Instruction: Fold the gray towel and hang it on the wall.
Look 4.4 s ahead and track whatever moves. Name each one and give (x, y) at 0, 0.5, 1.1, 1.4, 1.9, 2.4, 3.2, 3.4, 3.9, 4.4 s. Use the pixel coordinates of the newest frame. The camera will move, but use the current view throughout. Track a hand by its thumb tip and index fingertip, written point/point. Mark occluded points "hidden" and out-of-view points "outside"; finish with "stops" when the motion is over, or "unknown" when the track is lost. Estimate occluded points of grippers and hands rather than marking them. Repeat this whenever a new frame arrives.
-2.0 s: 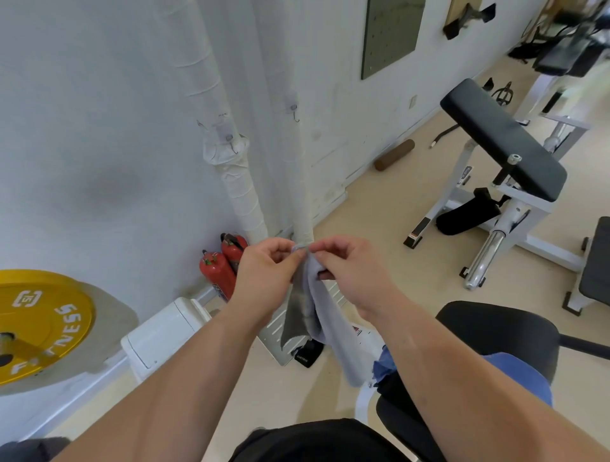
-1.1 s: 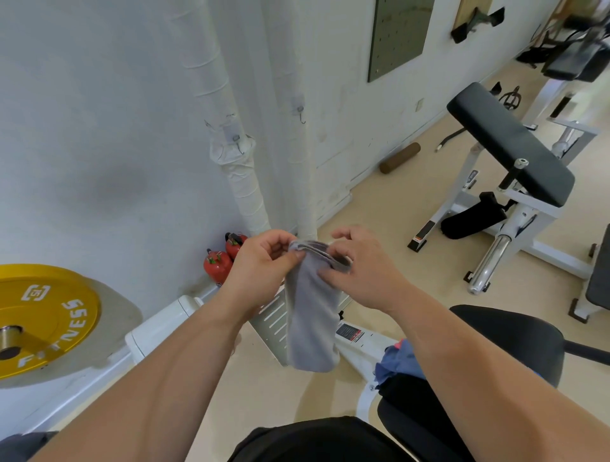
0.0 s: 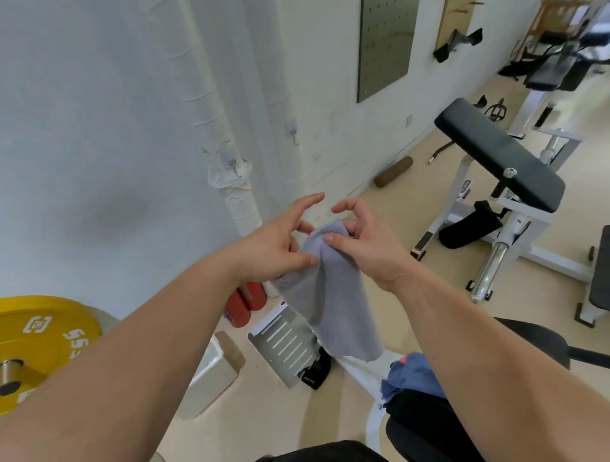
gray towel: (332, 291) (325, 279) (289, 292) (292, 289) (309, 297) (311, 280) (314, 288) (304, 282) (306, 250) (244, 182)
left hand: (315, 253)/(327, 193) (299, 242)/(325, 251) (219, 243)/(244, 235) (212, 271)/(231, 254) (268, 291)/(285, 270) (300, 305)/(323, 268) (293, 295)/(267, 252) (277, 273)/(244, 237) (295, 266)/(284, 231) (229, 200)/(225, 168)
right hand: (327, 236)/(333, 214) (324, 253)/(338, 221) (345, 303)/(340, 281) (351, 290)/(349, 278) (334, 282)/(333, 269) (321, 272)/(315, 259) (330, 252)/(341, 226) (330, 275)/(330, 235) (325, 248)/(317, 231) (260, 195)/(260, 160)

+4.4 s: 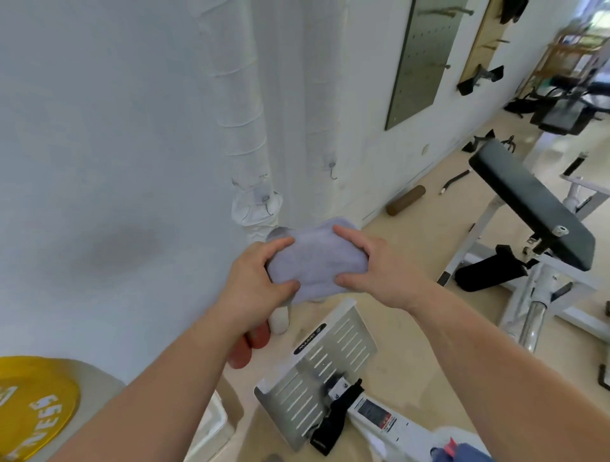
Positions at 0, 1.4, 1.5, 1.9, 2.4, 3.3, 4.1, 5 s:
gray towel: (316, 259) outside outside outside outside outside outside hidden
left hand: (296, 283)/(292, 238) outside outside outside outside outside outside (279, 25)/outside
right hand: (338, 279)/(336, 229) outside outside outside outside outside outside (315, 22)/outside

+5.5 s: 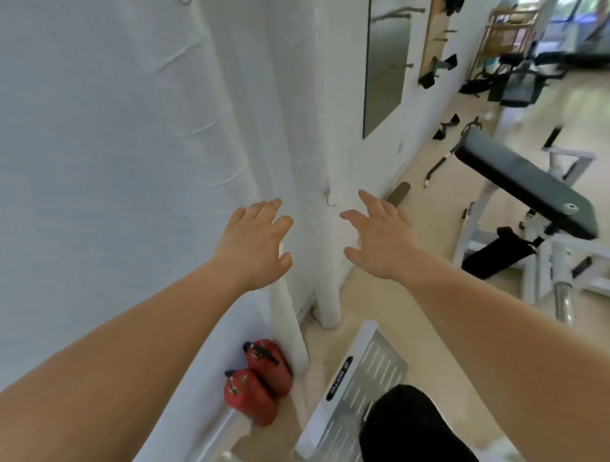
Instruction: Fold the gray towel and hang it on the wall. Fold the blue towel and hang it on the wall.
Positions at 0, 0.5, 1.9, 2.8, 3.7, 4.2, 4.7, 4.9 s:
left hand: (292, 250)/(289, 217) (411, 387)/(407, 354) outside outside (417, 440)/(433, 447) outside (582, 451)/(573, 453) outside
right hand: (345, 247)/(343, 209) (455, 418)/(455, 385) outside outside (531, 450)/outside outside outside outside

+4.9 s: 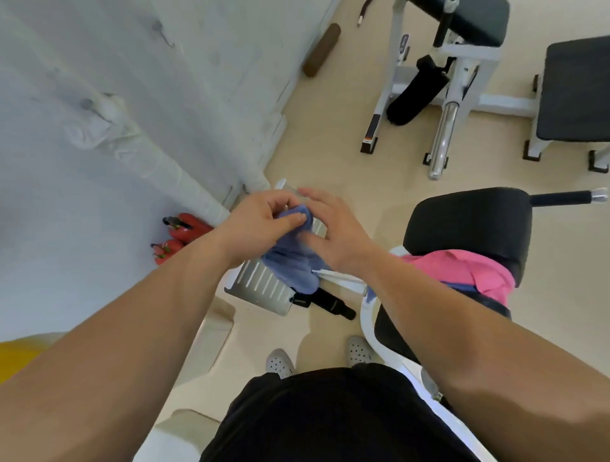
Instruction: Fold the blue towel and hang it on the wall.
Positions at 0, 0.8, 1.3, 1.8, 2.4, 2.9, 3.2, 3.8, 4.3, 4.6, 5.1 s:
blue towel: (294, 252) (279, 237) (258, 267) (248, 237) (270, 248) (260, 227) (258, 241) (256, 235) (269, 246) (262, 257) (266, 256)
left hand: (301, 215)/(302, 222) (224, 223)/(232, 227) (252, 220)/(256, 204) (204, 180)/(206, 191) (228, 216)/(227, 198) (225, 220)/(226, 210) (237, 187)/(248, 200) (224, 179)/(236, 180) (239, 199)/(259, 190) (241, 192)/(265, 197) (229, 193)/(251, 183)
right hand: (300, 233)/(291, 209) (298, 195)/(293, 199) (265, 222)/(260, 222) (282, 235)/(296, 228) (271, 195)/(247, 179) (285, 179)/(281, 192) (261, 192)/(238, 189) (253, 225)/(234, 185) (259, 182)/(272, 196) (259, 183)/(249, 183) (249, 191)/(252, 195)

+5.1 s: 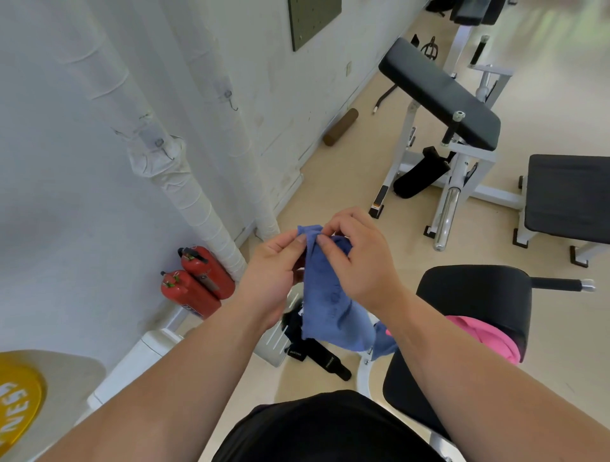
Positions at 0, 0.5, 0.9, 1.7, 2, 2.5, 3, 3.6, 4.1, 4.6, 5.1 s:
blue towel: (329, 293) (307, 285) (274, 272) (269, 257) (264, 259) (211, 282) (142, 308) (64, 332) (73, 340) (80, 287) (100, 276)
left hand: (306, 236)/(324, 231) (303, 236)/(316, 236) (227, 204)/(239, 214) (183, 236)/(192, 230) (177, 251)/(172, 252) (124, 278)/(131, 278) (102, 299)/(110, 305) (64, 304)/(69, 302) (44, 305)/(50, 301) (32, 281)/(47, 281) (66, 267)/(45, 234)
right hand: (323, 237)/(326, 241) (311, 235)/(317, 240) (321, 280)/(341, 278) (344, 208)/(356, 215) (338, 217)/(349, 222) (285, 227)/(284, 223) (183, 269)/(164, 268) (77, 309)/(53, 307) (101, 313)/(112, 302) (98, 261)/(102, 255) (112, 250)/(125, 232)

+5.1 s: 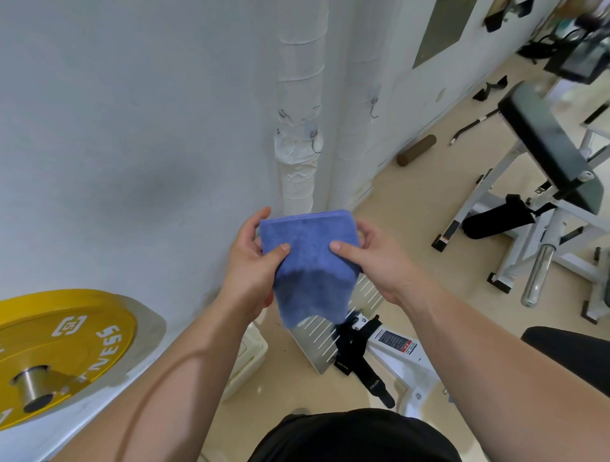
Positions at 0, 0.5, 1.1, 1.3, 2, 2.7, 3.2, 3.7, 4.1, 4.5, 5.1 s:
blue towel: (312, 265) (324, 283) (321, 270) (309, 281) (301, 287) (327, 278) (314, 275) (358, 254) (380, 214) (365, 184) (330, 11)
left hand: (286, 248)/(270, 210) (316, 256)/(324, 202) (298, 252)/(327, 253) (277, 231)/(305, 223) (243, 262)/(250, 233) (313, 272)/(324, 249) (304, 278)/(322, 241) (345, 258)/(322, 218) (356, 208)/(361, 183) (356, 202)/(353, 168) (312, 15)/(302, 5)
right hand: (332, 243)/(336, 226) (321, 256)/(311, 245) (328, 282)/(328, 263) (343, 316)/(337, 305) (375, 315)/(367, 308) (354, 258)/(339, 256) (328, 270)/(330, 255) (373, 218)/(381, 209) (398, 210)/(392, 205) (385, 198)/(367, 165) (351, 5)/outside

